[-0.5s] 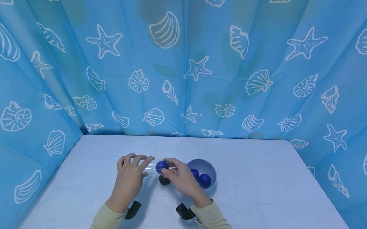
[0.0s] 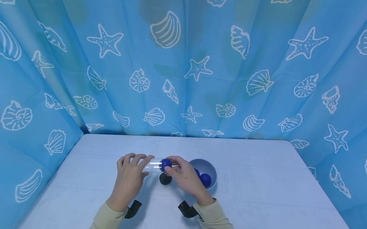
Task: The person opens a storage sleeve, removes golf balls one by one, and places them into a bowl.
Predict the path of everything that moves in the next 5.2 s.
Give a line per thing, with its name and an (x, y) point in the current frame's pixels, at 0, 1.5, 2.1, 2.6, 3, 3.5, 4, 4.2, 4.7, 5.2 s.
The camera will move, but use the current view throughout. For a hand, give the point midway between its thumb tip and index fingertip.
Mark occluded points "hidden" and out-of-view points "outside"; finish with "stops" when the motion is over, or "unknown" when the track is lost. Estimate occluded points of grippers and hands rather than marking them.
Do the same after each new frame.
blue golf ball: (166, 165) (181, 161) (191, 160) (198, 160) (200, 161) (201, 164) (200, 165) (200, 166) stops
right hand: (170, 159) (184, 157) (194, 155) (200, 156) (202, 157) (203, 160) (201, 161) (201, 161) (200, 161) (199, 163)

